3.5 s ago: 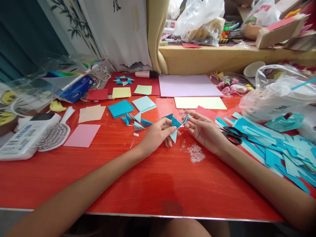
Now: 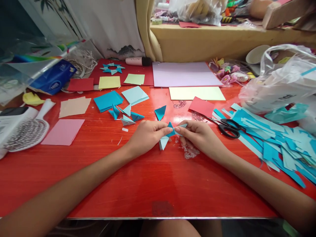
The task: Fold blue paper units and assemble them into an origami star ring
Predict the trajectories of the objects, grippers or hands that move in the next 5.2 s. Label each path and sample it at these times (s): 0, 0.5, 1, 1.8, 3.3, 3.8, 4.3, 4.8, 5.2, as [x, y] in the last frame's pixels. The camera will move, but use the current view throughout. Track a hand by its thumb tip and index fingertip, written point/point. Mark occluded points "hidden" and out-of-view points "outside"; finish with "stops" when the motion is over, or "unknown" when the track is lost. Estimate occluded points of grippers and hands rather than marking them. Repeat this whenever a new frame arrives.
partly assembled blue origami star ring: [167, 134] [166, 136] [166, 133] [168, 124] [169, 127] [168, 121] [169, 121] stops
dark blue folded paper unit: [160, 113] [160, 113] [160, 113] [186, 116] [182, 118] [190, 115] [193, 117] [192, 122] [192, 122]
left hand: [172, 128]/[159, 139] [177, 132]/[170, 138] [175, 127]/[171, 136] [170, 121]/[168, 119] [174, 124]/[172, 126] [170, 120]/[176, 117] [171, 121]/[177, 118] stops
right hand: [175, 129]/[180, 139] [180, 120]/[177, 129] [161, 116]/[161, 102] [179, 118]/[176, 110] [181, 120]/[177, 115] [185, 121]/[186, 113] [188, 122]/[181, 119] [188, 124]/[178, 123] [190, 123]/[181, 122]

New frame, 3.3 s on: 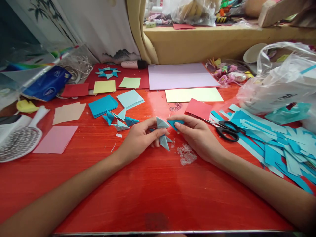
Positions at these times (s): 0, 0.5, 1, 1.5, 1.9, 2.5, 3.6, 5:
partly assembled blue origami star ring: [163, 133] [160, 126] [162, 127] [163, 127] [163, 128] [164, 129] [158, 137] [163, 148]
dark blue folded paper unit: [175, 124] [182, 122] [185, 124] [183, 129] [183, 129] [181, 136] [173, 131] hidden
left hand: [168, 129]/[166, 131] [163, 126]/[169, 122] [164, 127]/[171, 123] [164, 127]/[171, 124] [164, 128]/[172, 124] [165, 131]/[173, 127] [165, 127]/[166, 135] [170, 139]/[173, 125]
right hand: [175, 125]/[170, 120] [178, 127]/[179, 119] [181, 127]/[174, 125] [182, 130]/[171, 129] [183, 129]/[173, 128] [187, 133]/[172, 129] [172, 131]/[173, 146] [112, 117]/[116, 110]

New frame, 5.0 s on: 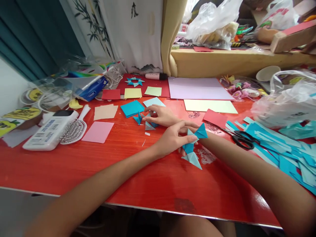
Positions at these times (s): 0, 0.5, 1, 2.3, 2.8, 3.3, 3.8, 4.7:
partly assembled blue origami star ring: [191, 145] [189, 144] [187, 140] [182, 128] [183, 131] [189, 130] stops
light blue folded paper unit: [147, 117] [152, 110] [179, 114] [201, 121] [205, 122] [215, 125] [217, 125] [214, 129]
left hand: [200, 138]/[199, 127] [198, 137]/[198, 128] [194, 131]/[191, 128] [187, 124]/[184, 119] [190, 125]/[188, 126] [193, 127]/[193, 129] [194, 130]/[195, 129] [194, 130]/[196, 130]
right hand: [145, 118]/[145, 113] [153, 108]/[153, 110] [177, 118]/[176, 110] [196, 122]/[196, 118] [198, 124]/[195, 118] [204, 129]/[201, 127] [205, 129]/[202, 127] [208, 133]/[200, 131]

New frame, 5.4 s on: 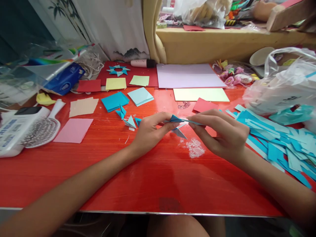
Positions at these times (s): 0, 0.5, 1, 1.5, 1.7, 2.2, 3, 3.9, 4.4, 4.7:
partly assembled blue origami star ring: [176, 125] [176, 126] [175, 126] [174, 127] [174, 128] [168, 135] [166, 140] [162, 144] [163, 143] [164, 137]
light blue folded paper unit: [193, 122] [187, 123] [186, 123] [192, 124] [192, 125] [189, 117] [182, 126] hidden hidden hidden
dark blue folded paper unit: [121, 113] [121, 113] [121, 113] [121, 113] [121, 113] [121, 113] [121, 113] [121, 113] [114, 115] [122, 87]
left hand: [179, 123]/[181, 123] [179, 123]/[181, 123] [180, 123]/[181, 123] [179, 124]/[180, 124] [179, 124]/[180, 124] [178, 120]/[181, 124] [179, 123]/[180, 132] [176, 126]/[173, 135] [170, 123]/[169, 129] [172, 122]/[168, 122]
right hand: [193, 126]/[186, 123] [193, 128]/[186, 126] [195, 127]/[185, 129] [193, 128]/[184, 128] [192, 128]/[184, 127] [186, 120]/[187, 126] [179, 122]/[183, 133] [177, 98]/[172, 105] [119, 116]/[120, 115] [127, 90]/[130, 91]

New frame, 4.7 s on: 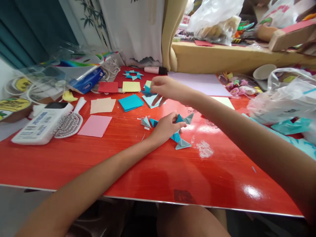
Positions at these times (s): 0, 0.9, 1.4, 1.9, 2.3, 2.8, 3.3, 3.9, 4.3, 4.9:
partly assembled blue origami star ring: [178, 136] [183, 134] [183, 136] [182, 136] [182, 136] [185, 136] [187, 136] [187, 135] [192, 128] [195, 128]
dark blue folded paper unit: [147, 90] [198, 117] [199, 118] [198, 117] [200, 117] [197, 118] [197, 127] [202, 122] [212, 115] [212, 121]
left hand: [186, 124]/[182, 124] [191, 123]/[189, 120] [191, 123]/[188, 122] [191, 123]/[189, 121] [193, 124]/[190, 122] [194, 125]/[191, 123] [196, 126]/[192, 123] [193, 122]/[190, 120] [194, 121]/[191, 119] [196, 122]/[195, 121]
right hand: [150, 93]/[152, 94] [199, 118]/[195, 110] [200, 116]/[194, 114] [198, 119]/[200, 115] [197, 124]/[197, 110] [200, 121]/[194, 125] [199, 125]/[195, 128] [199, 125]/[192, 120] [209, 119]/[204, 123] [212, 124]/[202, 121]

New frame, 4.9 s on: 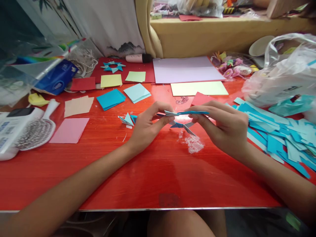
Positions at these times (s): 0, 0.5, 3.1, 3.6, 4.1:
partly assembled blue origami star ring: [175, 123] [175, 124] [174, 148] [170, 136] [167, 135]
light blue folded paper unit: [127, 120] [127, 120] [113, 111] [188, 77] [185, 109]
left hand: [176, 116]/[174, 115] [175, 117]/[174, 115] [177, 127]/[175, 128] [174, 119]/[173, 118] [173, 116]/[170, 111]
right hand: [195, 116]/[183, 114] [195, 115]/[183, 114] [116, 113]/[117, 117] [181, 87]/[186, 76] [182, 109]/[178, 103]

